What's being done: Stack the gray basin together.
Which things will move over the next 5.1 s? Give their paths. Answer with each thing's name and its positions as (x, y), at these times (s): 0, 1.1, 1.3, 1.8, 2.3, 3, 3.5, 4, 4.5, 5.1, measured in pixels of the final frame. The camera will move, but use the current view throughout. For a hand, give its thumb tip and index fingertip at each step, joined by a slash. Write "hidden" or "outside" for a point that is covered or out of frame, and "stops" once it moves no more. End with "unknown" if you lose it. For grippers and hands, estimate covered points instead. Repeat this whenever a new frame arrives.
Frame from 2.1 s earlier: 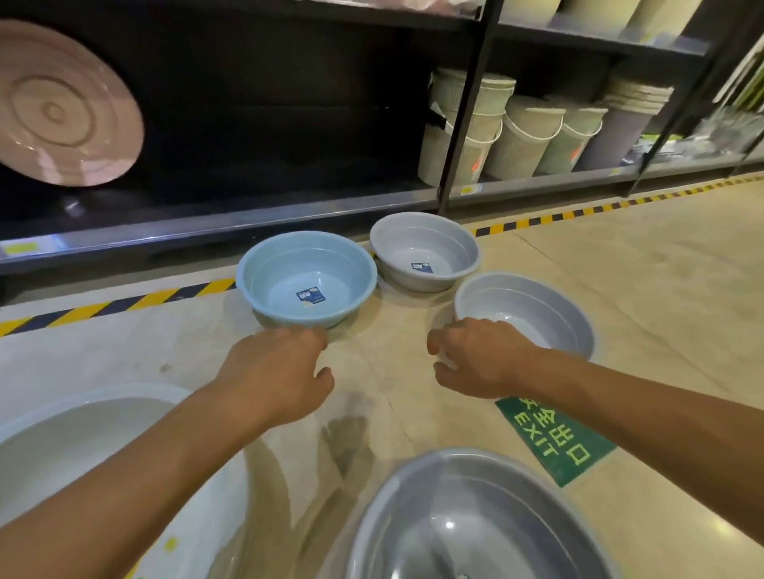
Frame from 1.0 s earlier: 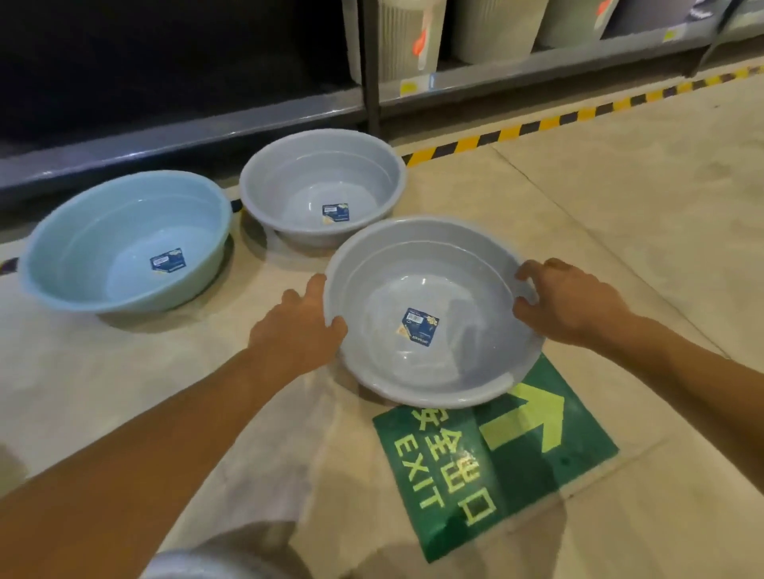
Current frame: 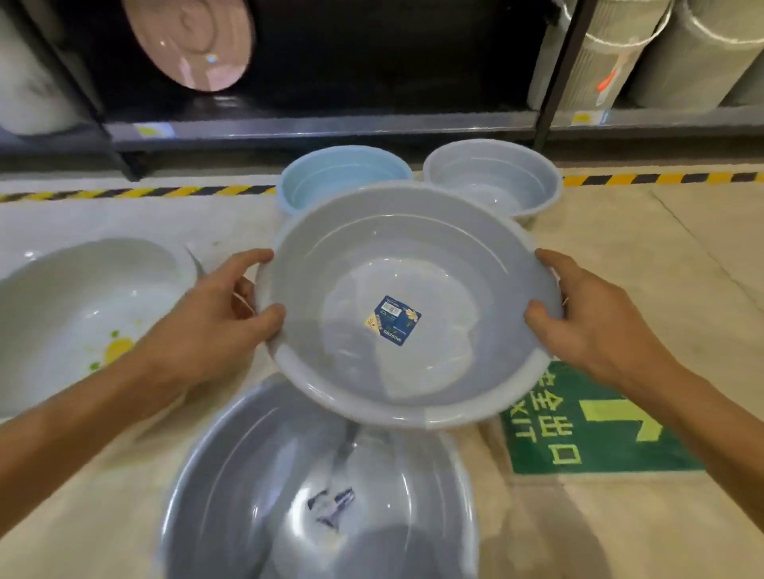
gray plastic basin: (408, 304) (308, 549) (309, 554) (312, 557) (301, 439) stops
gray plastic basin: (492, 179) (492, 179) (492, 179) (492, 179) (492, 179) (492, 179) (492, 179) (492, 179) (493, 187) (394, 147)
left hand: (289, 303)/(284, 249) outside/(143, 514) outside/(149, 528) outside/(152, 534) (155, 559)/(157, 533) (36, 239)/(55, 226) (363, 172)/(353, 161) (458, 147)/(446, 142) (451, 187)/(435, 175) (328, 149)/(298, 119)
right hand: (531, 305)/(535, 245) (445, 499)/(442, 422) (445, 502)/(440, 430) (443, 508)/(441, 435) (409, 449)/(412, 405) (183, 210)/(211, 203) (452, 165)/(449, 163) (550, 145)/(551, 143) (545, 170)/(547, 157) (449, 111)/(438, 85)

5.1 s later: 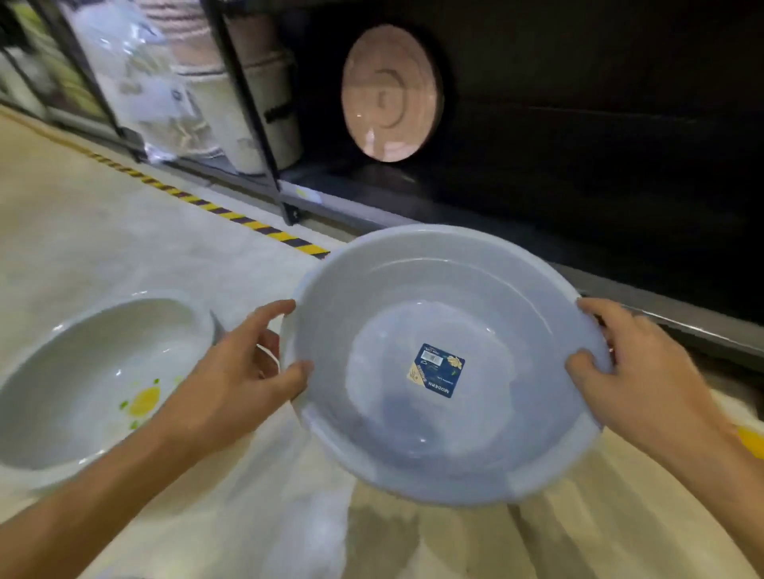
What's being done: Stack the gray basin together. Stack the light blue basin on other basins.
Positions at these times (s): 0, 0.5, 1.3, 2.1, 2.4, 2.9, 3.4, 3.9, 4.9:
gray plastic basin: (444, 363) (98, 505) outside outside outside outside outside stops
left hand: (305, 364)/(295, 307) outside unknown
right hand: (561, 349)/(566, 297) (215, 422)/(203, 364) outside outside outside outside outside outside (259, 410)/(267, 393)

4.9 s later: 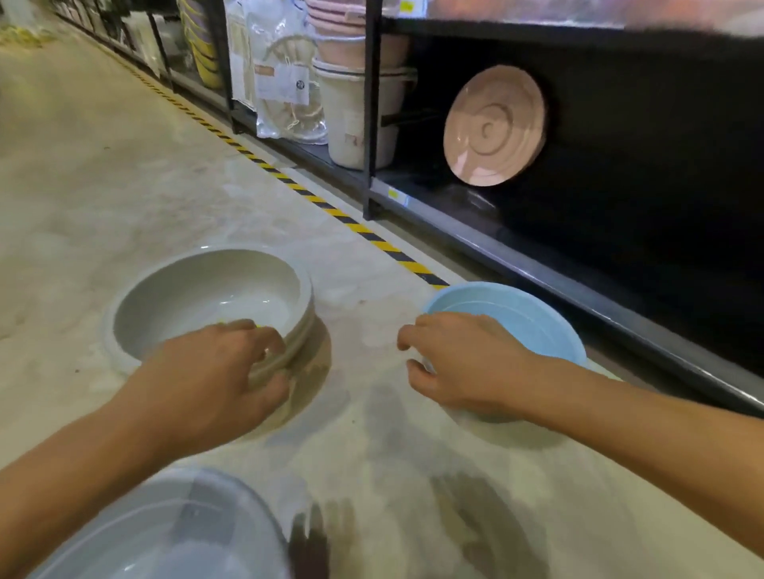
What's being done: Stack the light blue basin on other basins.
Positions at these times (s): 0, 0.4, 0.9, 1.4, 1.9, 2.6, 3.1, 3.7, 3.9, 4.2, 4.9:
light blue plastic basin: (511, 328) (511, 328) (502, 356) (490, 347) (396, 362) outside outside outside outside outside outside
left hand: (292, 373)/(290, 361) (460, 321)/(449, 306) (459, 336)/(443, 307) (419, 325)/(428, 297) (278, 360)/(281, 309) outside outside outside outside outside outside
right hand: (406, 353)/(404, 344) (541, 319)/(531, 307) (556, 326)/(552, 301) (560, 309)/(554, 284) (497, 284)/(473, 254) (229, 400)/(181, 360) (229, 482)/(193, 437) (226, 518)/(196, 472) (230, 521)/(200, 478) (231, 522)/(199, 480) (235, 535)/(205, 476)

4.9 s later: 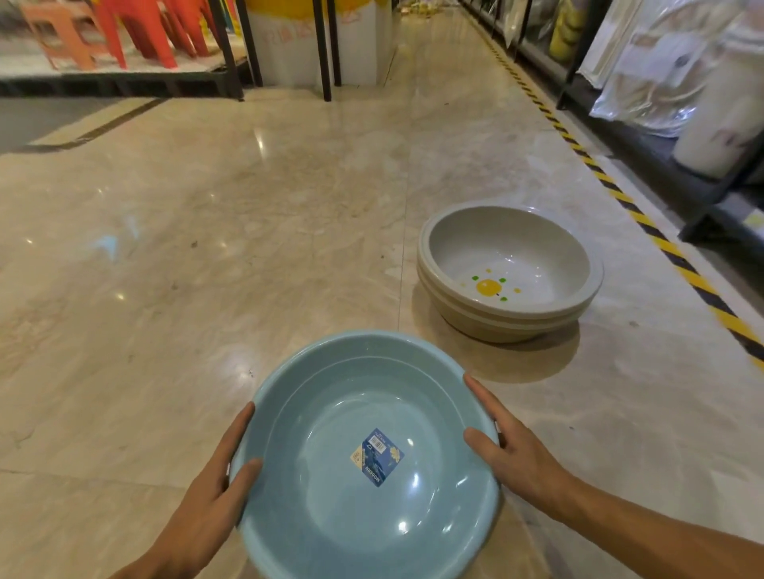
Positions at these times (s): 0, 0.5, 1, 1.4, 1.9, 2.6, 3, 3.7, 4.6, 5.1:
light blue plastic basin: (368, 463) (363, 314) (525, 139) (539, 175) (527, 223) (518, 241) (524, 231) (522, 232) (569, 155) (689, 122)
stack of gray basins: hidden hidden hidden (532, 264) (520, 300) hidden hidden hidden (544, 238) (637, 210)
stack of beige basins with yellow print: (509, 271) (509, 271) (509, 271) (509, 271) (509, 271) (509, 271) (509, 271) (501, 345) (523, 281) (602, 256)
left hand: (266, 443)/(255, 396) (237, 301)/(238, 241) (416, 103)/(407, 63) (457, 150)/(444, 125) (450, 196)/(445, 177) (450, 216)/(446, 191) (459, 194)/(442, 172) (456, 219)/(438, 200) (482, 130)/(473, 111) (562, 91)/(576, 69)
right hand: (467, 429)/(466, 373) (498, 309)/(499, 247) (636, 119)/(636, 60) (619, 163)/(617, 127) (601, 212)/(597, 180) (591, 234)/(591, 204) (600, 228)/(609, 206) (590, 243)/(604, 213) (664, 154)/(670, 123) outside

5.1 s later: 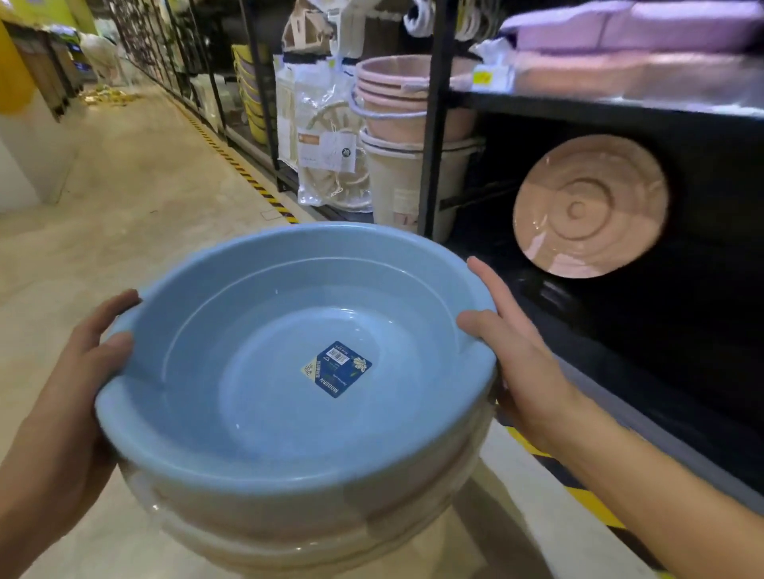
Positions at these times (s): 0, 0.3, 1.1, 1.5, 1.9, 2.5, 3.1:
light blue plastic basin: (298, 362) (491, 319) outside outside outside outside outside
stack of gray basins: (292, 516) (460, 458) outside outside outside outside outside
stack of beige basins with yellow print: (298, 553) (498, 479) outside outside outside outside outside
left hand: (121, 330)/(131, 291) (343, 266)/(353, 233) outside outside outside outside outside
right hand: (462, 319)/(466, 256) (687, 322)/(715, 254) outside outside outside outside outside

